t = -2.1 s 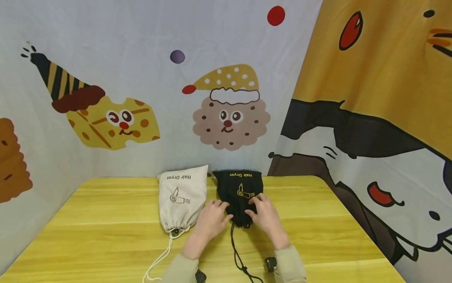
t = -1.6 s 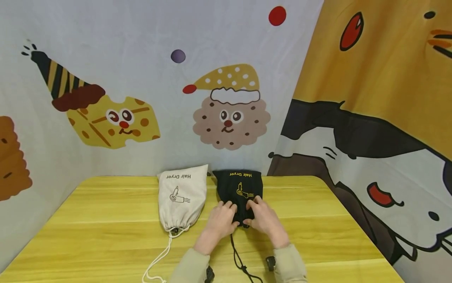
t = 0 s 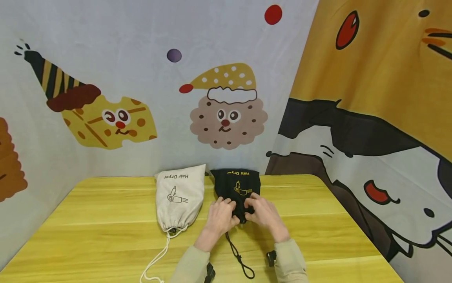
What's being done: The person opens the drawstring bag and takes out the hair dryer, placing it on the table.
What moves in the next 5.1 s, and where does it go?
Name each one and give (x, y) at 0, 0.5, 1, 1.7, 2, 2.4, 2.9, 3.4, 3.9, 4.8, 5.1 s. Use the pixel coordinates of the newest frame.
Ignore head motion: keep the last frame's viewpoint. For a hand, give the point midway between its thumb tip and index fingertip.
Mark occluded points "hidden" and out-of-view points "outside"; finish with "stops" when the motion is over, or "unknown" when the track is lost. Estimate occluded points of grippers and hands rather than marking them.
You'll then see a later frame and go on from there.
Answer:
left hand: (234, 215) (231, 215) (232, 219) (234, 212) (231, 212) (228, 213) (227, 211) (224, 210) (222, 211) stops
right hand: (247, 213) (250, 213) (250, 218) (251, 212) (253, 210) (252, 210) (252, 209) (256, 208) (259, 211) (270, 212) (269, 212)

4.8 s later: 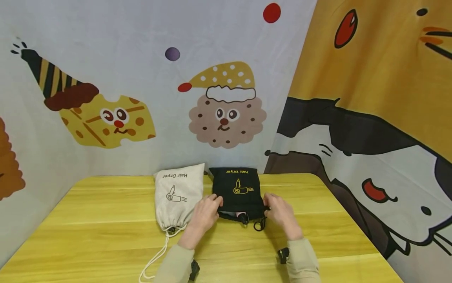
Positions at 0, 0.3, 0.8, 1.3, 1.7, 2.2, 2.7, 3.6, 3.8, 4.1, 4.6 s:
left hand: (218, 210) (219, 210) (217, 212) (222, 211) (225, 208) (224, 214) (224, 215) stops
right hand: (268, 210) (267, 210) (270, 212) (256, 218) (245, 215) (241, 216) (244, 216) (247, 219) (248, 219) (248, 220) (249, 223)

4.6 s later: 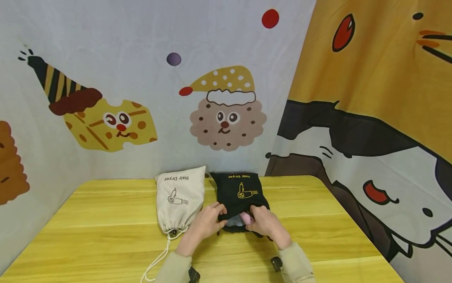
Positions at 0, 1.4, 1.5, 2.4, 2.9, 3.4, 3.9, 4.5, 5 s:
black drawstring bag: (240, 196) (247, 208) stops
pink hair dryer: (246, 218) (264, 224) stops
left hand: (227, 220) (222, 197) (221, 194) (215, 196) (214, 196) (213, 197) (222, 200) (226, 201) (226, 202)
right hand: (250, 225) (268, 226) (267, 226) (266, 227) (270, 230) stops

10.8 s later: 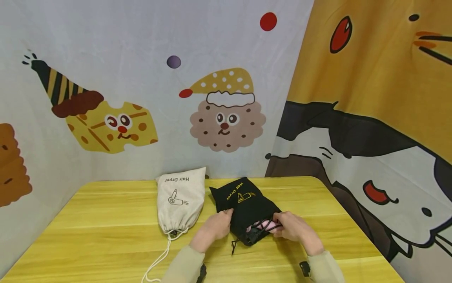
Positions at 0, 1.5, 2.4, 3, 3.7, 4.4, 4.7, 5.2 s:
pink hair dryer: (263, 226) (255, 224) (252, 224) (250, 222) stops
left hand: (232, 216) (230, 212) (230, 211) (230, 211) (230, 210) (230, 210) (231, 216) (232, 226)

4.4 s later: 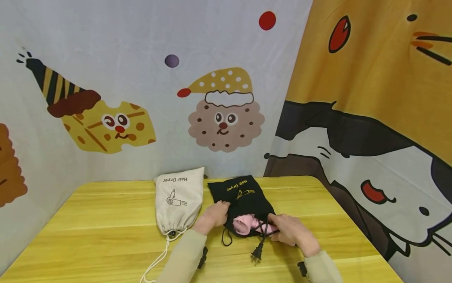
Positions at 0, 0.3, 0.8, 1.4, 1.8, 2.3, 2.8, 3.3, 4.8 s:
black drawstring bag: (243, 200) (242, 200) (242, 200) (242, 201) (242, 201) (242, 200) (241, 200) (241, 199) (229, 197)
left hand: (229, 210) (229, 216) (231, 226) (229, 226) (229, 226) (229, 228) (230, 227) (231, 225) (228, 218)
right hand: (273, 235) (270, 237) (271, 238) (272, 237) (273, 236) (275, 236) (276, 235) (277, 236) (287, 235)

